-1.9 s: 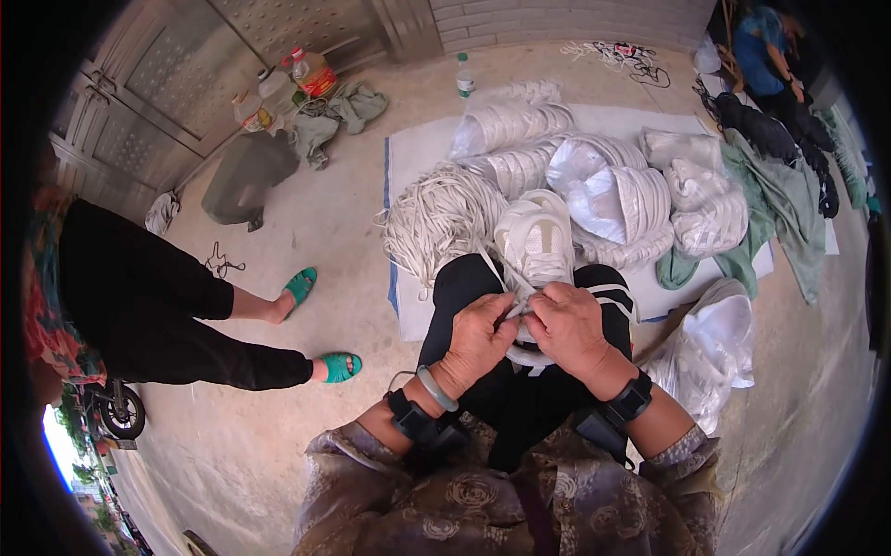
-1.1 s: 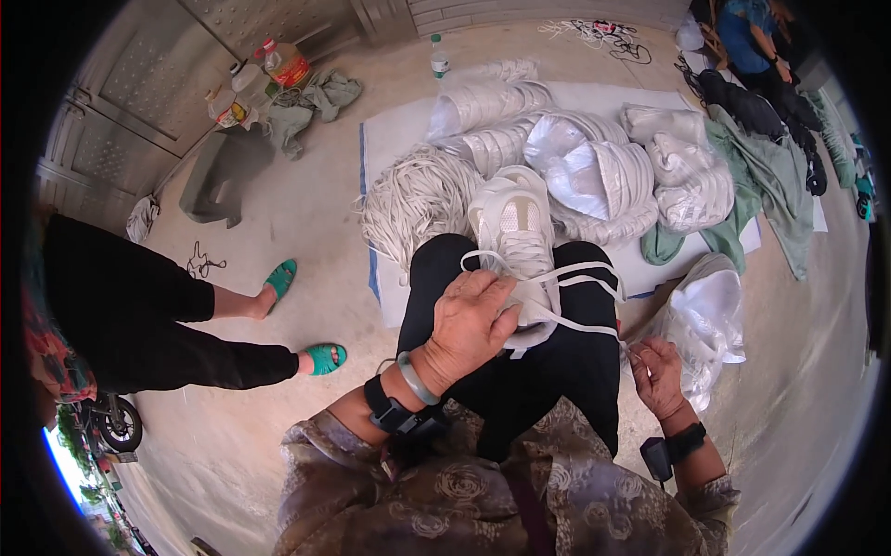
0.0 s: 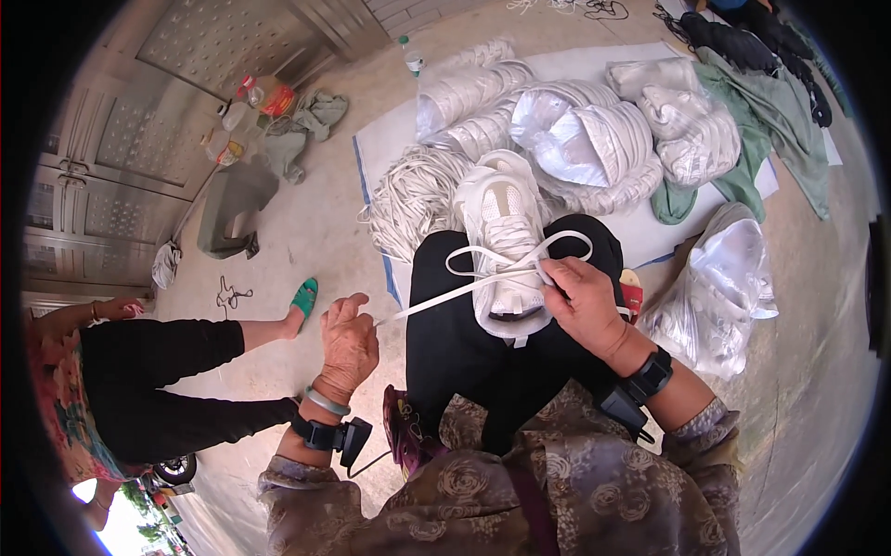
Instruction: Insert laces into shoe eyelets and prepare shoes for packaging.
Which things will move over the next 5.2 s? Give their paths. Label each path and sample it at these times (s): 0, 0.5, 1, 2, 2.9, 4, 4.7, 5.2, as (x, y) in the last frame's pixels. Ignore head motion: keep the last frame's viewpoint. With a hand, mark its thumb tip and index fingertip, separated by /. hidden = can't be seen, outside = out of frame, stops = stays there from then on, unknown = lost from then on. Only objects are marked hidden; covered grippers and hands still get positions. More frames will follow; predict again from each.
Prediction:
white shoelace: (512, 268) (509, 268) (507, 267) (514, 274) (519, 275) (533, 258) (532, 255) (522, 273)
left hand: (373, 335)/(372, 333) (447, 261)/(438, 249) (458, 259)/(463, 269) (466, 332)/(471, 313) (475, 333)/(476, 338) (522, 301)/(529, 274) (526, 280)/(525, 280) (433, 365)/(433, 371)
right hand: (552, 288)/(546, 266) (566, 262)/(566, 245) (558, 312)/(566, 303) (688, 312)/(693, 293) (559, 288)/(553, 301) (552, 258)/(550, 268) (546, 263)/(551, 273) (569, 247)/(567, 253)

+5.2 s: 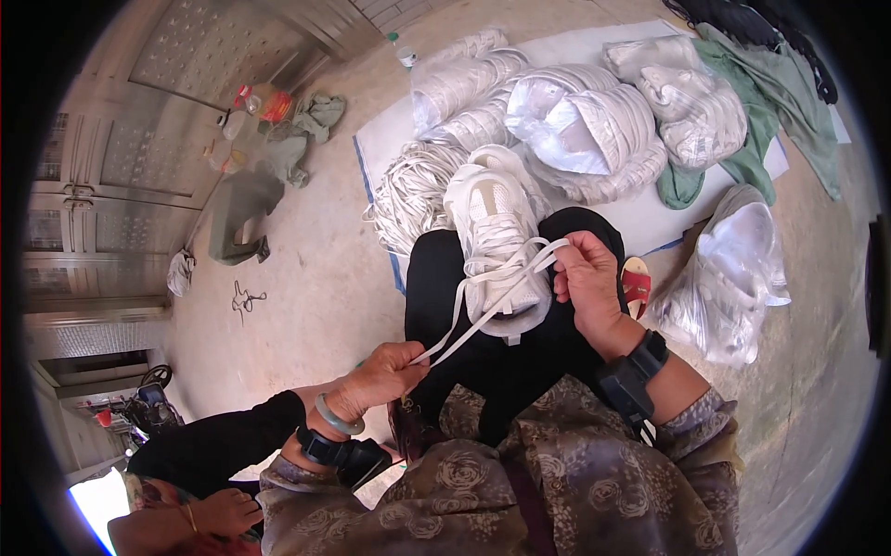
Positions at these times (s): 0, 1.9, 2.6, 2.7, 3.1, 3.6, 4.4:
white shoelace: (514, 272) (498, 264) (500, 255) (501, 257) (506, 267) (506, 277) (508, 274)
left hand: (430, 366)/(430, 372) (480, 275)/(477, 278) (485, 273)/(483, 278) (489, 275)/(487, 280) (470, 266)/(481, 265) (453, 282)/(464, 283) (474, 318)/(463, 297)
right hand: (562, 244)/(560, 250) (510, 299)/(503, 302) (509, 291)/(501, 290) (508, 291)/(500, 290) (526, 311)/(525, 308) (577, 278)/(585, 293) (575, 279)/(574, 292)

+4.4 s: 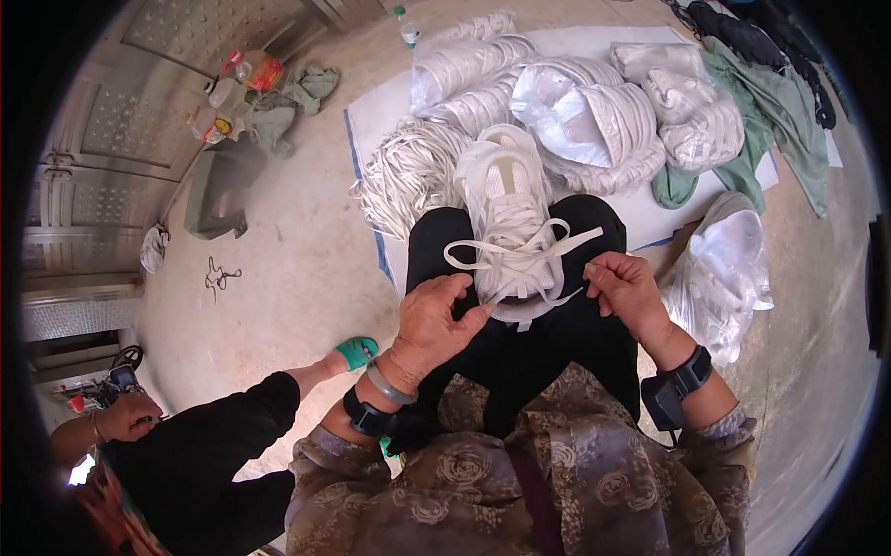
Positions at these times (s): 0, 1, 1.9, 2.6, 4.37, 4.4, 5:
stack of laced white shoe uppers: (511, 225) (507, 223) (511, 227) (555, 199) (583, 187) stops
left hand: (482, 301)/(470, 279) (484, 277)/(479, 248) (454, 239)/(484, 245) (477, 243)/(481, 238) (549, 221)/(540, 206) (556, 219)/(547, 201) (535, 209)/(524, 193)
right hand: (588, 267)/(585, 280) (658, 244)/(647, 229) (545, 285)/(564, 224) (637, 234)/(613, 218) (644, 218)/(625, 210) (646, 217)/(627, 209) (647, 240)/(636, 218)

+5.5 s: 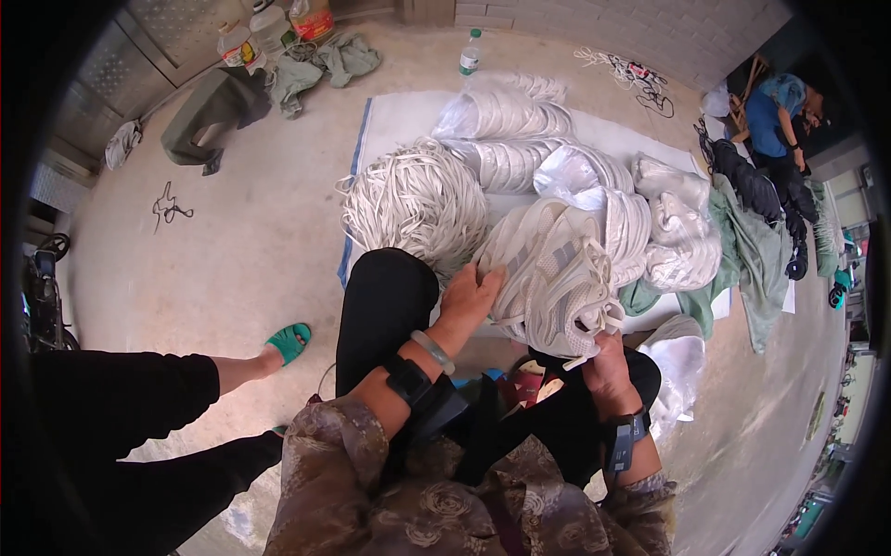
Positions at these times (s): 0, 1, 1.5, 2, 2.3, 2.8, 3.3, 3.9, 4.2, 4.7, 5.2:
stack of laced white shoe uppers: (553, 278) (556, 278) (560, 280) (591, 302) (605, 324) (592, 369) (501, 393) (487, 438) (498, 371) (486, 348) (485, 329)
white shoelace: hidden hidden hidden hidden hidden (614, 363) (564, 358) (565, 368) (559, 328) (561, 311) (564, 292)
left hand: (499, 271)/(480, 271) (505, 276)/(491, 277) (507, 276)/(489, 278) (530, 303)/(524, 286) (539, 321)/(545, 298) (490, 340)/(514, 307) (423, 352)/(445, 315) (416, 379)/(442, 338) (418, 349)/(444, 309) (411, 332)/(437, 289) (382, 327)/(403, 263)
right hand: (582, 321)/(582, 298) (580, 330)/(585, 298) (582, 330)/(586, 298) (597, 353)/(600, 322) (599, 379)/(603, 349) (761, 379)/(741, 359) unknown

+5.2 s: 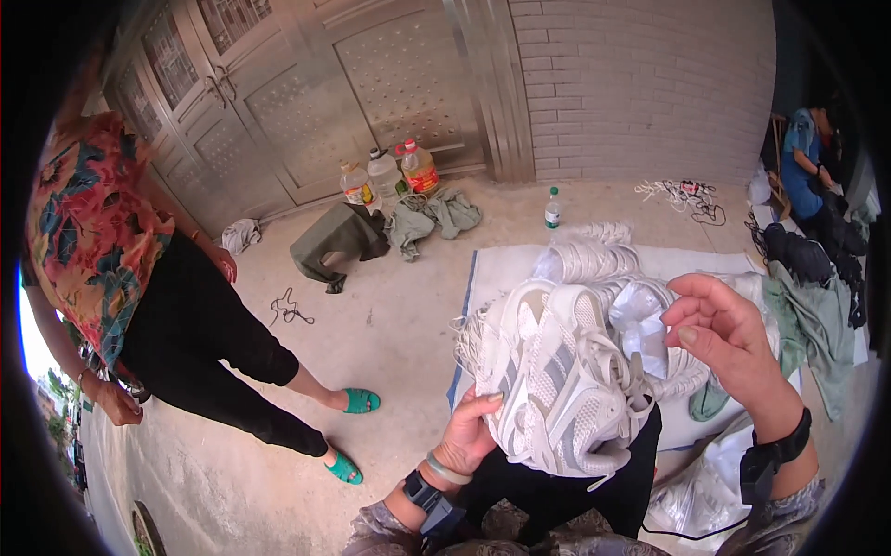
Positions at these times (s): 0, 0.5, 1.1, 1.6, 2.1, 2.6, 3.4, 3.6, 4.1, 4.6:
stack of laced white shoe uppers: (560, 378) (587, 406) (675, 414) (695, 437) (674, 432) (682, 426) stops
white shoelace: (615, 378) (572, 411) (677, 398) (706, 426) hidden hidden hidden hidden hidden hidden
left hand: (499, 401)/(513, 367) (515, 394)/(535, 372) (616, 393)/(618, 386) (678, 446)/(690, 403) (593, 425)/(595, 414) (575, 420)/(584, 391) (583, 415)/(597, 396) (583, 421)/(596, 402) (578, 426)/(597, 406) (569, 427)/(596, 407)
right hand: (688, 341)/(679, 295) (637, 414)/(606, 398) (702, 422)/(685, 400) (713, 455)/(707, 439) (684, 447)/(695, 448) (675, 428)/(675, 428) (618, 380)/(614, 389) (612, 375)/(606, 385) (602, 380)/(599, 390) (609, 374)/(601, 389)

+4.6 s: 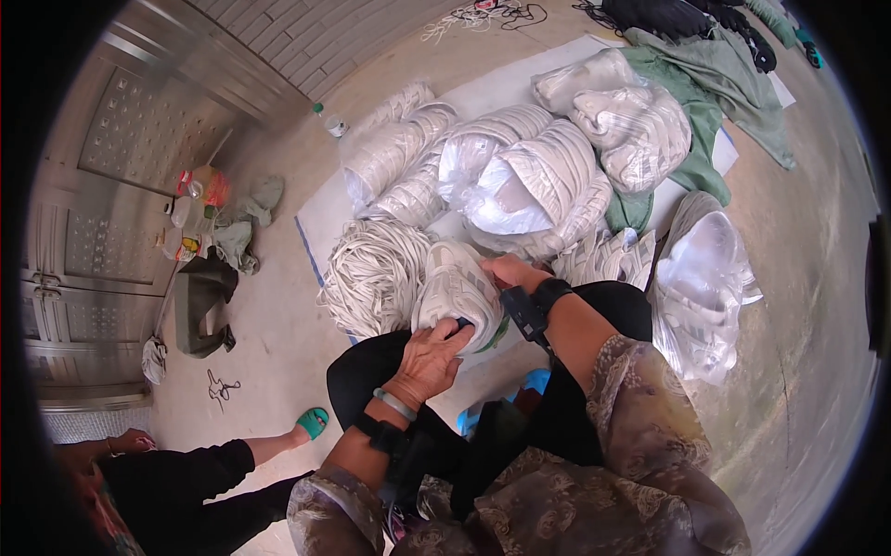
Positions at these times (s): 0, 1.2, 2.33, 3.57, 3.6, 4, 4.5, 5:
stack of unlaced white shoe uppers: (458, 295) (441, 295) (429, 336) (451, 320) (452, 320) (451, 320) (458, 313) (459, 310)
left hand: (457, 365)/(470, 330) (473, 351)/(478, 337) (469, 403)/(480, 376) (422, 300)/(411, 287) stops
right hand: (478, 263)/(483, 281) (394, 226)/(402, 235) (412, 278)/(419, 257) (453, 305)/(453, 289) (453, 305)/(453, 288) (458, 301)/(459, 288) (467, 283)/(468, 277) (469, 271)/(469, 271)

